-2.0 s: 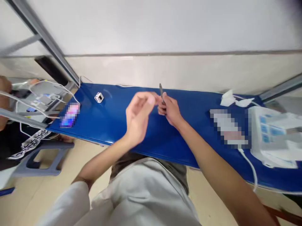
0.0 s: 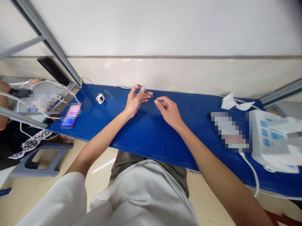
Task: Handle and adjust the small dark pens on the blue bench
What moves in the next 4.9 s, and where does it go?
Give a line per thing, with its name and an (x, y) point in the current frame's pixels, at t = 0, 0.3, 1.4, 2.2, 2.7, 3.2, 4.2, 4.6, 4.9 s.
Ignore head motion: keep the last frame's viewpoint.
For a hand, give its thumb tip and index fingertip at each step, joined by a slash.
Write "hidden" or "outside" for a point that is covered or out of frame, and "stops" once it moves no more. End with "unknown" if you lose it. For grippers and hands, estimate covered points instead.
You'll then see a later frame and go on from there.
small dark pen: (146, 92) (147, 92) (140, 88) (147, 94) (155, 99) stops
left hand: (147, 85)/(145, 86) (148, 86)/(146, 88) (141, 82)/(139, 82) (148, 87)/(147, 88) (156, 96)/(155, 98) (156, 97)/(157, 96) stops

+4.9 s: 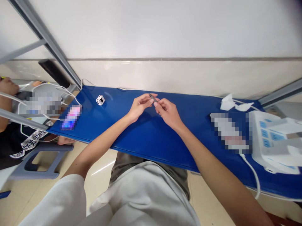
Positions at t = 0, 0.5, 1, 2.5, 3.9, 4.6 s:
small dark pen: (155, 100) (154, 100) (154, 102) (165, 98) (184, 104) (174, 103)
left hand: (156, 99)/(157, 96) (153, 95)/(155, 95) (153, 97)/(155, 96) (159, 103)/(157, 102) (143, 86)/(147, 95) (164, 111)/(163, 108)
right hand: (155, 103)/(158, 108) (154, 103)/(156, 108) (154, 103)/(155, 109) (176, 89)/(176, 96) (197, 87)/(193, 102) (192, 84)/(186, 102)

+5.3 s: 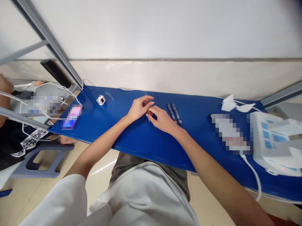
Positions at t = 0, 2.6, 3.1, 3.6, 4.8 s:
small dark pen: (150, 114) (141, 107) (141, 107) (141, 107) hidden
small dark pen: (176, 114) (171, 105) (172, 105) (170, 105) (156, 105)
right hand: (148, 114)/(146, 115) (175, 90)/(170, 98) (174, 90)/(169, 98) (167, 93)/(167, 100) (154, 102)/(153, 110)

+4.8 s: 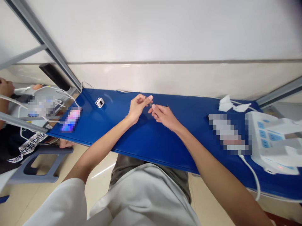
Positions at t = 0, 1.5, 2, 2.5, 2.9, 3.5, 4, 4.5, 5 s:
small dark pen: (154, 107) (155, 101) (153, 101) (152, 102) (152, 104) (151, 103) (145, 97) (142, 95) (140, 94)
left hand: (152, 96)/(148, 101) (155, 102)/(155, 97) (155, 101)/(151, 103) (156, 100)/(154, 101) (156, 101)/(148, 105) (153, 97)/(146, 103) (148, 92)/(144, 97) (143, 89)/(140, 94) (140, 87)/(138, 92)
right hand: (152, 104)/(151, 111) (157, 101)/(154, 108) (156, 102)/(156, 110) (153, 105)/(154, 112) (151, 107)/(157, 110) (152, 107)/(155, 107) stops

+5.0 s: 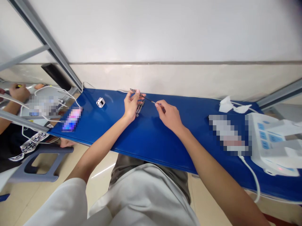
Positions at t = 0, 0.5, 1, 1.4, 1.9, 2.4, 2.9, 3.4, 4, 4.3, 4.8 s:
small dark pen: (140, 94) (139, 94) (142, 96) (147, 99) (148, 100) (151, 102) (154, 103) stops
left hand: (141, 88)/(139, 92) (139, 88)/(138, 92) (144, 89)/(142, 94) (149, 93)/(147, 98) (149, 94)/(148, 98) (151, 97)/(151, 98) (155, 102)/(155, 103) stops

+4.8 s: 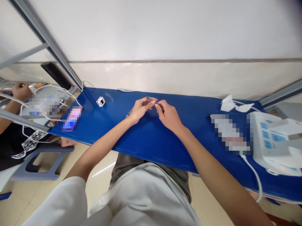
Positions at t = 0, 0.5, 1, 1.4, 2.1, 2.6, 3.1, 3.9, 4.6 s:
small dark pen: (155, 102) (155, 103) (155, 103) (154, 103) (155, 102) (155, 102) (156, 101) (165, 99) (180, 107)
left hand: (156, 101)/(157, 101) (156, 100)/(157, 100) (155, 99)/(156, 98) (155, 99)/(155, 98) (155, 99)/(154, 101) (156, 99)/(155, 101) (157, 99)/(156, 101) (154, 97)/(155, 99) (148, 91)/(150, 97)
right hand: (155, 105)/(156, 106) (155, 106)/(156, 106) (155, 105)/(156, 105) (155, 106)/(156, 105) (156, 105)/(157, 104) (156, 105)/(157, 105) (160, 99)/(157, 107) (167, 94)/(167, 101) (196, 87)/(187, 103)

